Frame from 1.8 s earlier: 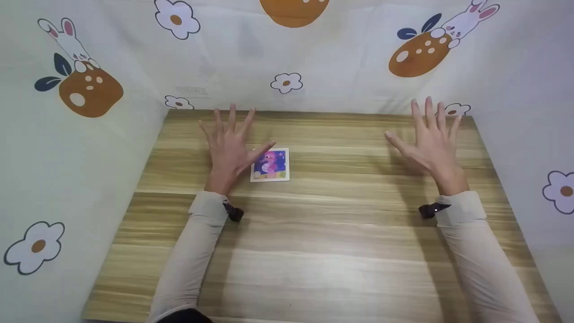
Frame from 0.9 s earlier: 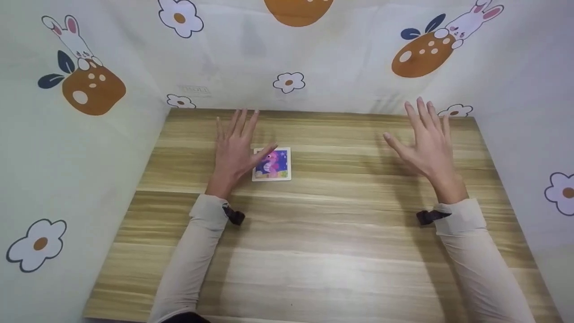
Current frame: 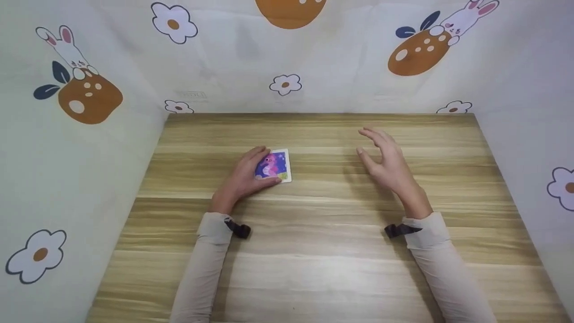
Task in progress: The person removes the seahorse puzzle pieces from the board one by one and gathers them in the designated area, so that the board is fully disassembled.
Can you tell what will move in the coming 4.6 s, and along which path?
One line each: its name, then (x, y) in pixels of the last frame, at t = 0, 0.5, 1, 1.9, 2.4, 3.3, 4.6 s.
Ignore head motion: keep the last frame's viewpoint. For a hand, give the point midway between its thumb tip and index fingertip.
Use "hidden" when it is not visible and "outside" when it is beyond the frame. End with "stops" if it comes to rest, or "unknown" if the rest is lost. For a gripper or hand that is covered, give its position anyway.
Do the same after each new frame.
white seahorse puzzle board: (273, 166) (286, 169) (292, 171) (298, 174) (303, 176) stops
blue and green puzzle piece: hidden hidden (280, 162) (285, 164) (292, 165) stops
pink seahorse head puzzle piece: (272, 158) (284, 161) (290, 163) (296, 165) (301, 167) stops
dark blue starry puzzle piece: (281, 157) (294, 160) (301, 162) hidden hidden hidden hidden
left hand: (271, 167) (284, 170) (286, 169) (280, 171) (285, 173) stops
right hand: (356, 143) (331, 156) (312, 162) (292, 167) stops

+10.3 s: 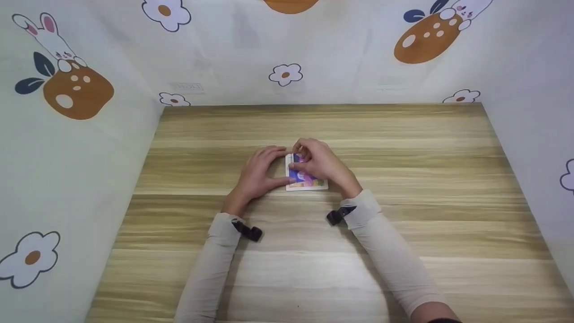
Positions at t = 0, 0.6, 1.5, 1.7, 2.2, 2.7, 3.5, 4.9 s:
blue and green puzzle piece: (296, 158) (298, 157) (308, 153) (317, 155) (336, 152) (338, 154) (338, 156) hidden
right hand: (289, 163) (290, 162) (303, 159) (311, 161) (328, 160) (331, 160) (332, 161) (302, 167)

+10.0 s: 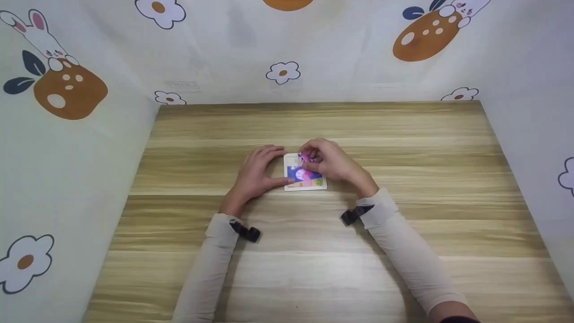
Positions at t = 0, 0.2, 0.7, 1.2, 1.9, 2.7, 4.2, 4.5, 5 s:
pink seahorse head puzzle piece: (305, 157) (307, 158) (316, 158) (332, 154) (349, 149) (353, 156) hidden hidden hidden
right hand: (298, 163) (300, 164) (309, 164) (325, 160) (344, 155) (349, 159) (329, 157) (322, 158) (315, 159)

